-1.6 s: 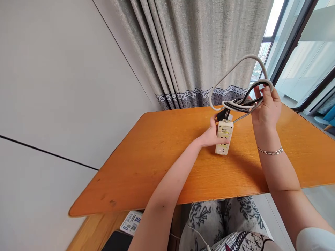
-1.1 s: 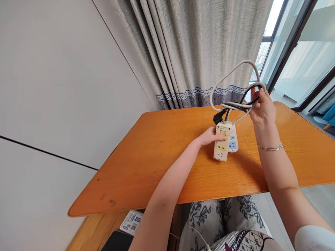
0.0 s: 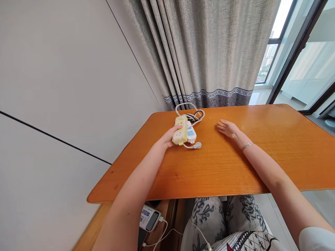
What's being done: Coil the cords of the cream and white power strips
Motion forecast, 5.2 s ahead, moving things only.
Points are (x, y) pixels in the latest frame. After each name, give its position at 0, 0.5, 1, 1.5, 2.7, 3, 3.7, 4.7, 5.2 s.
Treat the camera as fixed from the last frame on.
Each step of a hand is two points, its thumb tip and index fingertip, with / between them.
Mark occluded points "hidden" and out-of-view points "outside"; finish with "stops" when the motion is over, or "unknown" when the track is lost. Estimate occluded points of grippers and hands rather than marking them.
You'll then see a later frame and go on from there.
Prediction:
cream power strip with black cord: (181, 130) (150, 134) hidden hidden (156, 136) stops
white power strip with white cord: (191, 132) (157, 138) hidden hidden (148, 138) stops
left hand: (184, 127)/(188, 127) (156, 131)/(155, 132) unknown
right hand: (220, 121)/(222, 121) (216, 126)/(218, 125) (215, 128)/(217, 126) (214, 129)/(215, 127) (214, 130)/(213, 129) stops

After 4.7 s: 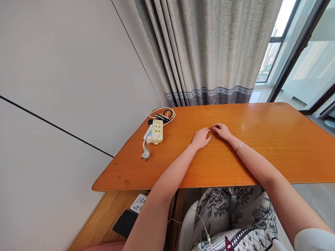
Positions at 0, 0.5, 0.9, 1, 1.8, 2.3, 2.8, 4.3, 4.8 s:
cream power strip with black cord: (157, 131) (157, 131) (157, 131) (157, 131) (157, 131) (157, 131) (157, 131) (194, 133) (193, 132)
white power strip with white cord: (149, 133) (149, 133) (149, 133) (149, 133) (149, 133) (149, 133) (149, 133) (190, 129) (188, 129)
right hand: (213, 128)/(211, 128) (213, 129)/(211, 128) (213, 129)/(211, 128) (212, 129)/(210, 128) (213, 129)/(211, 128) (212, 129)/(210, 129) (212, 130)/(210, 129) (219, 124)/(221, 113) (217, 125)/(217, 116)

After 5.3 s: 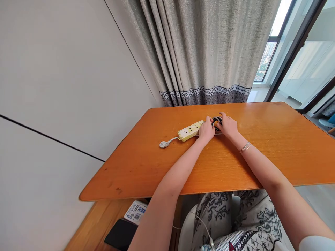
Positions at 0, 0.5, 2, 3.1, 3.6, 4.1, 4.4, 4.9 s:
cream power strip with black cord: (191, 131) (190, 131) (192, 123) (190, 118) (194, 119) stops
white power strip with white cord: hidden hidden (191, 129) (186, 126) (188, 126) (189, 126) (188, 126) (185, 126)
left hand: (212, 127)/(213, 122) (211, 128)/(212, 122) (212, 131)/(216, 131) (205, 119)/(200, 115) (204, 121)/(207, 124) (208, 132)/(210, 130) (207, 131)/(209, 132) (204, 128)/(208, 128)
right hand: (219, 122)/(219, 114) (221, 121)/(222, 114) (221, 113)/(224, 111) (227, 118)/(226, 115) (237, 115)/(235, 112) (236, 110)/(235, 107) (235, 117)/(236, 128) (218, 137)/(212, 121)

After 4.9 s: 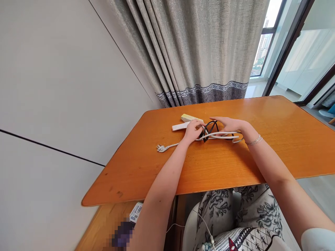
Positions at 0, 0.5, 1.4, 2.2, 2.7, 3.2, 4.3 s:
cream power strip with black cord: (191, 119) (191, 119) (198, 121) (199, 121) (201, 126) (195, 126) (185, 134)
white power strip with white cord: (182, 126) (179, 127) (182, 129) (178, 129) (172, 138) stops
left hand: (201, 127)/(205, 127) (201, 127)/(205, 126) (211, 133)/(213, 131) (212, 125)/(206, 127) (211, 112)/(209, 114) (182, 90)/(183, 95) (155, 72)/(171, 94)
right hand: (215, 135)/(209, 119) (218, 121)/(216, 121) (220, 101)/(219, 102) (221, 101)/(226, 111) (210, 117)/(212, 96) (211, 135)/(206, 127) (242, 102)/(240, 103)

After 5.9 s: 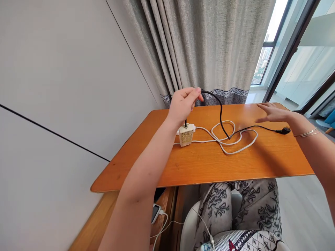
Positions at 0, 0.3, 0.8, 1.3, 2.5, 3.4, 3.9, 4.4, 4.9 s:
cream power strip with black cord: (185, 136) (190, 136) (211, 135) (199, 121) (211, 140) (207, 128) (205, 124) (199, 121) (210, 133)
left hand: (203, 86)/(196, 98) (214, 92)/(206, 104) (204, 103)/(203, 113) (190, 89)/(192, 97) (214, 104)/(209, 115) (185, 90)/(188, 105) (195, 95)/(201, 103) (189, 91)/(194, 99) (210, 102)/(206, 117)
right hand: (254, 118)/(255, 107) (212, 101)/(210, 102) (226, 93)/(227, 96) (221, 128)/(219, 127) (218, 103)/(215, 107) (217, 117)/(212, 113) (209, 122)/(204, 106) (211, 128)/(206, 119) (213, 115)/(207, 108)

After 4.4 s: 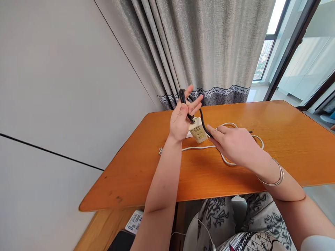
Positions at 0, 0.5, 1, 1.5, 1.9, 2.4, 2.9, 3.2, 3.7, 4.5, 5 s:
cream power strip with black cord: (198, 131) (211, 148) (217, 165) (214, 161) (214, 155) (212, 155) (204, 139) (200, 137) (206, 149) (207, 156) (207, 155)
left hand: (184, 96)/(191, 105) (210, 110)/(207, 125) (209, 113)/(207, 125) (210, 113)/(208, 125) (212, 108)/(214, 123) (188, 102)/(189, 115) (162, 93)/(172, 109) (173, 92)/(184, 111) (216, 112)/(211, 120) (211, 103)/(211, 115) (213, 108)/(216, 110)
right hand: (212, 137)/(207, 126) (215, 127)/(207, 116) (223, 113)/(209, 101) (225, 117)/(211, 104) (224, 116)/(210, 105) (224, 110)/(216, 110) (224, 126)/(218, 114) (218, 130)/(209, 124) (213, 123)/(212, 122) (218, 116)/(210, 110) (217, 116)/(213, 107)

